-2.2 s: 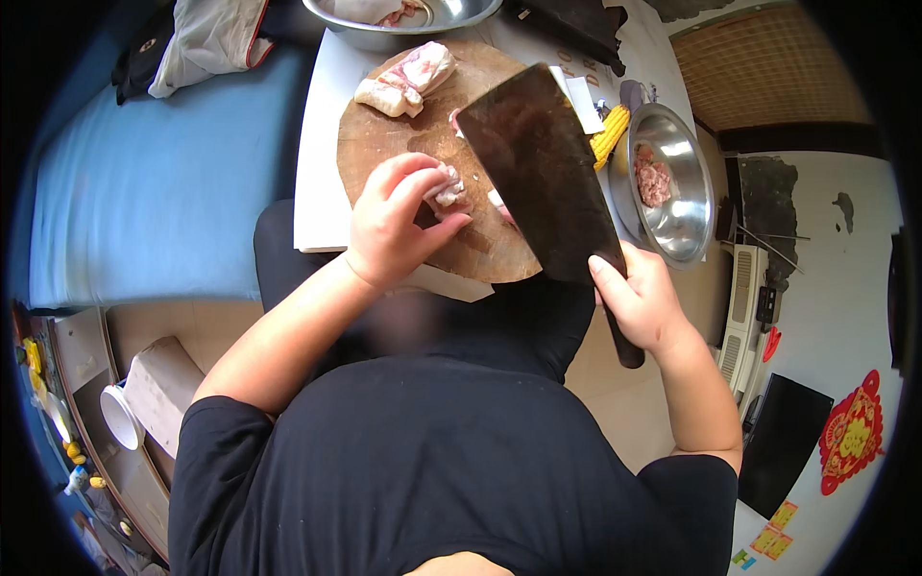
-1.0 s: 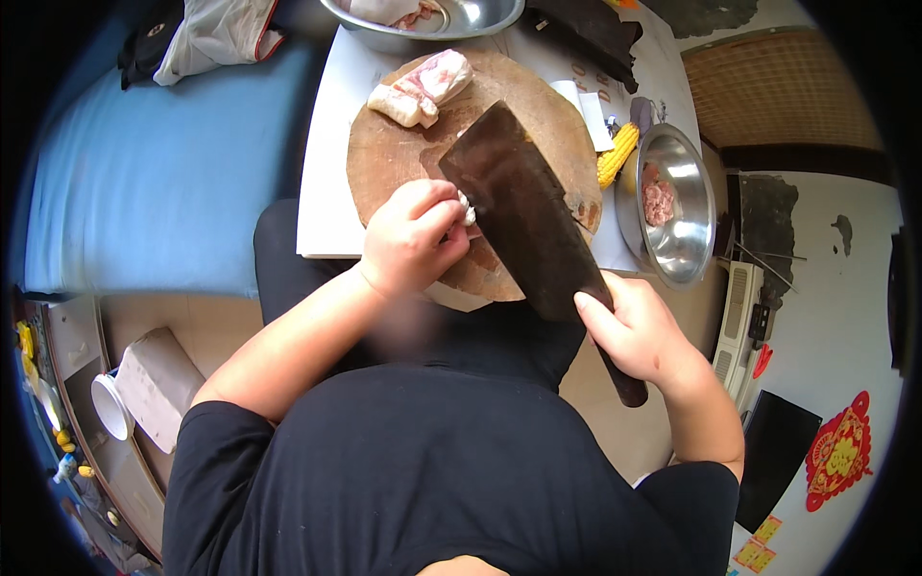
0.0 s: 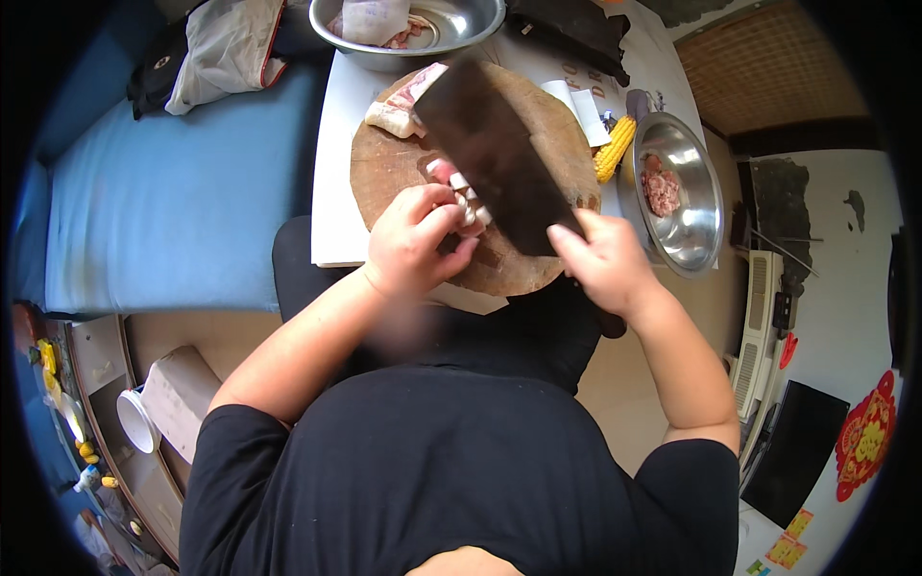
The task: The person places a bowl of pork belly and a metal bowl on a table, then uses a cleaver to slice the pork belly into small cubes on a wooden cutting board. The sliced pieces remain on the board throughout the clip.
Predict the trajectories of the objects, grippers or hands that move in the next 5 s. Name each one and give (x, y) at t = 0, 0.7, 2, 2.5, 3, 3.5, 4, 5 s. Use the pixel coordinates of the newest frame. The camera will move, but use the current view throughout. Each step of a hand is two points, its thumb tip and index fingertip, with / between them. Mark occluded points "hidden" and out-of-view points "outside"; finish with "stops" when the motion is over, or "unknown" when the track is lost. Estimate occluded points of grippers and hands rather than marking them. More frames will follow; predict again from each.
large dark cleaver: (498, 164) (650, 183) (516, 215) (502, 200) (482, 205) (516, 185) (431, 174) (420, 171)
pink and white pork belly strip: (512, 207) (523, 194) (444, 200) (443, 204) (436, 213) (436, 216) (432, 221) (428, 226)
left hand: (456, 232)/(461, 216) (496, 191)/(503, 168) (441, 233)/(445, 225) (438, 231)/(443, 225) (432, 231)/(432, 227) (427, 234)/(430, 227) (425, 237)/(430, 235) (421, 239)/(425, 236)
right hand: (553, 230)/(557, 234) (656, 253)/(645, 263) (576, 276)/(582, 278) (564, 249)/(569, 246) (542, 267)/(547, 267) (569, 253)/(574, 256) (496, 231)/(502, 227) (480, 220)/(481, 203)

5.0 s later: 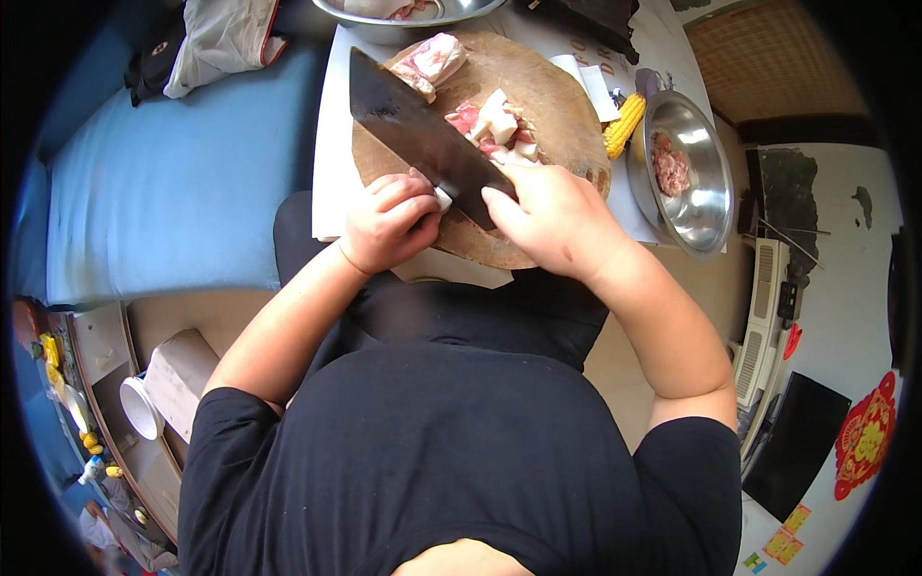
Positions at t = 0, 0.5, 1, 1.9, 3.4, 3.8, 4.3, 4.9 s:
large dark cleaver: (429, 138) (575, 126) (519, 159) (538, 145) (523, 162) (440, 124) (502, 140) (498, 163)
pink and white pork belly strip: (436, 194) (468, 166) hidden hidden hidden hidden hidden hidden
white fatty pork belly strip: (412, 81) (412, 81) (407, 91) (476, 189) (470, 179) (458, 170) (462, 185) (454, 192)
left hand: (430, 209)/(434, 205) (460, 163)/(462, 146) (379, 106)/(387, 76) (463, 198)/(444, 181) (456, 204)/(461, 193) (454, 204)/(459, 183) (457, 202)/(457, 193) (446, 206)/(451, 195)
right hand: (492, 188)/(492, 173) (620, 206)/(618, 224) (581, 219)/(583, 222) (590, 195)/(593, 198) (587, 229)/(592, 232) (509, 187)/(517, 186) (563, 193)/(571, 192) (568, 233)/(572, 234)

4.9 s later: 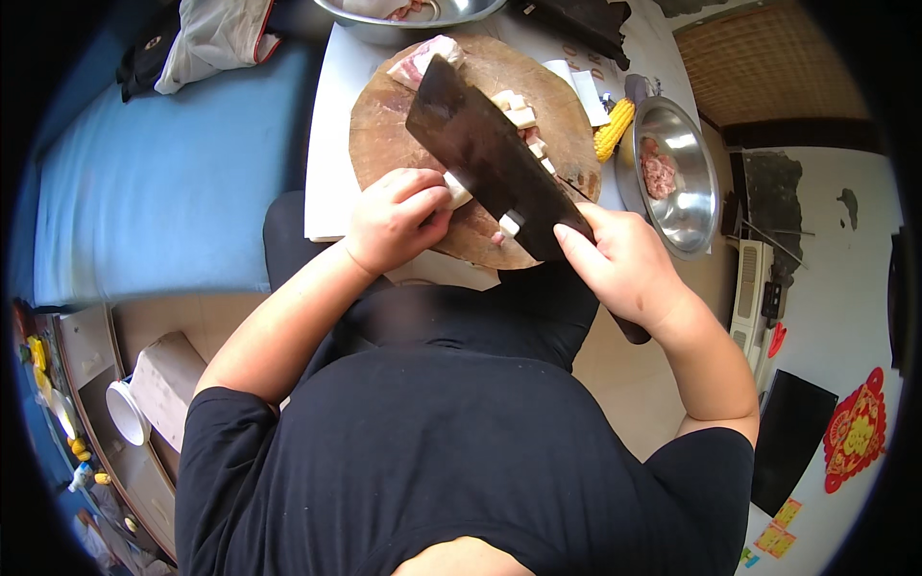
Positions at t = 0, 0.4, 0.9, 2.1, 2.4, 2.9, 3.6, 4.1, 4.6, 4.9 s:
large dark cleaver: (496, 164) (434, 119) (464, 113) (449, 134) (455, 152) (568, 96) (556, 151) (656, 147) (622, 158) (601, 148)
thick pork belly chunk with skin: (422, 60) (422, 60) (422, 60) (422, 60) (422, 60) (422, 60) (422, 60) (422, 60) (454, 60) (407, 64)
pile of pork belly cubes: (520, 122) (520, 122) (520, 122) (520, 122) (520, 122) (520, 122) (520, 122) (500, 122) stops
left hand: (440, 206)/(446, 195) (440, 203)/(445, 192) (441, 205)/(446, 199) (441, 208)/(446, 202) (443, 211)/(446, 205) (460, 186)/(460, 176) (426, 98)/(420, 68) (520, 177)/(531, 163) (454, 80)/(458, 49) (398, 59)/(386, 55)
right hand: (563, 233)/(567, 235) (500, 178)/(510, 178) (517, 167)/(522, 171) (510, 193)/(518, 197) (515, 209)/(523, 210) (601, 172)/(598, 189) (600, 214)/(599, 226) (664, 208)/(655, 218) (634, 223)/(625, 236) (618, 227)/(610, 235)

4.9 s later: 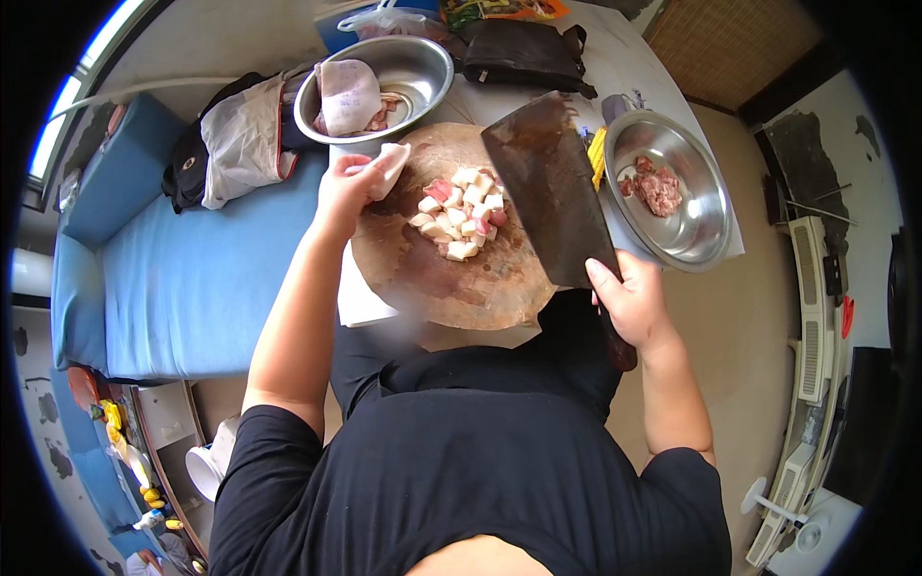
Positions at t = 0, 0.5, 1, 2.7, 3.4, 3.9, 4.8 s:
large dark cleaver: (553, 196) (478, 213) (480, 213) (375, 224) (432, 249) (430, 246) (418, 227)
thick pork belly chunk with skin: (385, 170) (351, 199) (417, 270) (405, 267) (406, 269) stops
left hand: (377, 168)/(370, 164) (347, 207)/(363, 186) (406, 269)/(418, 261) (425, 289)/(424, 279) stops
right hand: (587, 266)/(588, 275) (530, 244)/(543, 251) (532, 248)/(550, 254) (443, 268)/(450, 258) (486, 293)/(497, 286) (484, 287)/(500, 285) (470, 253)/(480, 244)

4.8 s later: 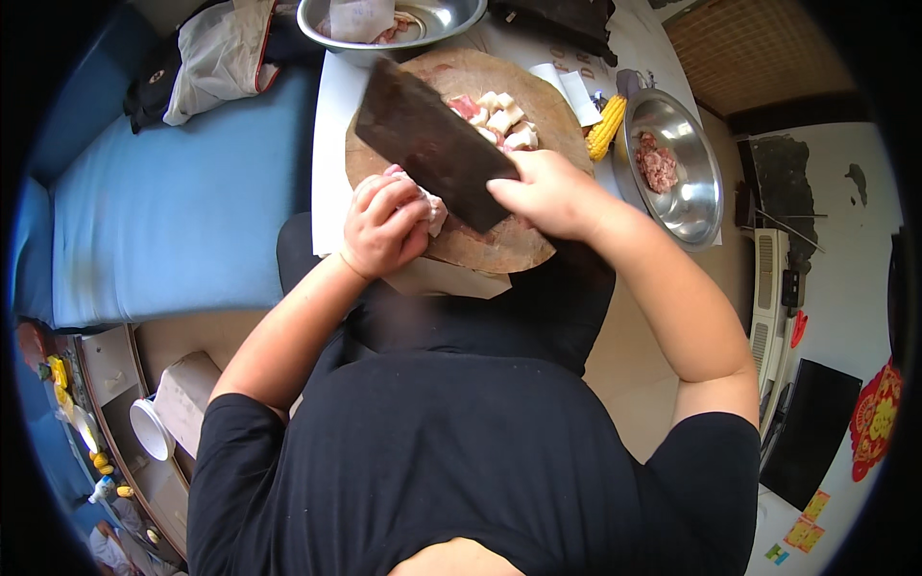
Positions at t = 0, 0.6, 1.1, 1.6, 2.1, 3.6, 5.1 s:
large dark cleaver: (436, 148) (463, 160) (430, 170) (435, 170) (438, 166) (450, 190) (588, 148)
thick pork belly chunk with skin: (421, 202) (414, 201) (426, 213) (426, 216) (425, 215) (422, 218) (467, 168)
left hand: (419, 222)/(426, 210) (402, 222)/(405, 211) (420, 216)/(423, 205) (416, 219)/(421, 208) (420, 220)/(424, 211) (418, 226)/(416, 218) (443, 198)/(466, 184)
right hand: (496, 187)/(500, 180) (544, 235)/(554, 238) (497, 225)/(508, 221) (502, 225)/(516, 227) (504, 218)/(512, 221) (504, 240)/(517, 241) (619, 214)/(609, 219)

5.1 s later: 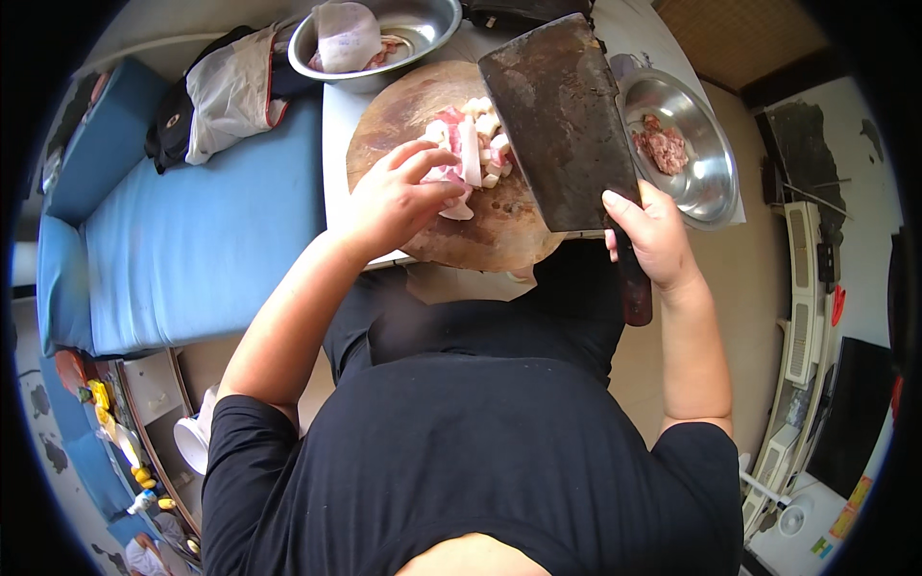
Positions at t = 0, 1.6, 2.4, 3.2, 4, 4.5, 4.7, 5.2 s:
large dark cleaver: (565, 132) (567, 145) (551, 151) (550, 154) (518, 152) (476, 181) (433, 154) (444, 157)
thick pork belly chunk with skin: (455, 173) (433, 193) (437, 198) (438, 206) (444, 191) (444, 196) stops
left hand: (437, 204)/(456, 188) (429, 201)/(411, 175) (429, 210)/(430, 191) (426, 211)/(421, 184) (455, 225)/(442, 191) (448, 216)/(444, 194) stops
right hand: (607, 194)/(600, 201) (600, 210)/(591, 222) (589, 219)/(583, 228) (588, 222)/(585, 236) (570, 224)/(572, 227) (548, 232)/(551, 229) (497, 195)/(508, 190) (507, 200)/(521, 200)

